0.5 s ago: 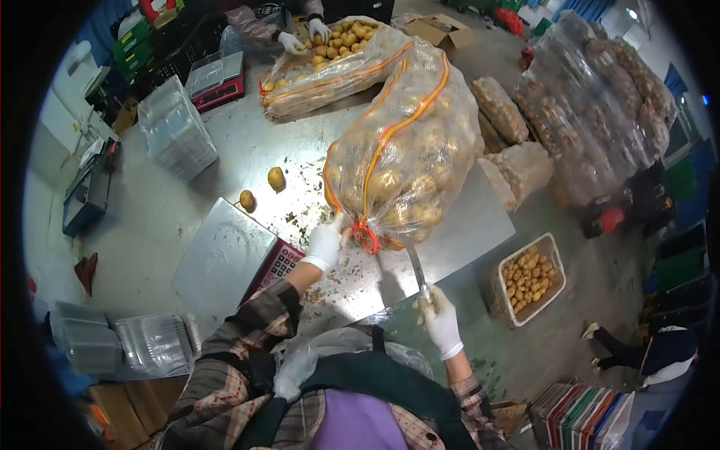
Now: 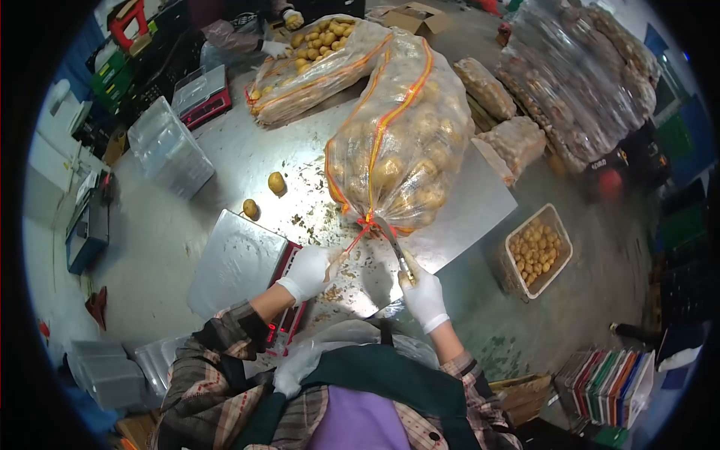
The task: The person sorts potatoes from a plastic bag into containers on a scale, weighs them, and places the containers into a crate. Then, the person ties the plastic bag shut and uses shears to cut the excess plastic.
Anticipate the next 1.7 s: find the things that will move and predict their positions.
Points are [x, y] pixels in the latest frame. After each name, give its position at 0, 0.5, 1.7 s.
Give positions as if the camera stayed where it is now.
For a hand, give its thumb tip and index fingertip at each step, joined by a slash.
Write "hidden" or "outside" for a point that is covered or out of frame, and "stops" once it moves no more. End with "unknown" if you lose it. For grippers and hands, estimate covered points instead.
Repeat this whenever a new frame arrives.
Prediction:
metal knife: [397, 250] [396, 249] [368, 285]
left hand: [342, 257]/[337, 262] [332, 260]/[329, 261] [344, 273]/[342, 276]
right hand: [403, 275]/[406, 251] [397, 277]/[405, 253] [375, 306]/[375, 288]

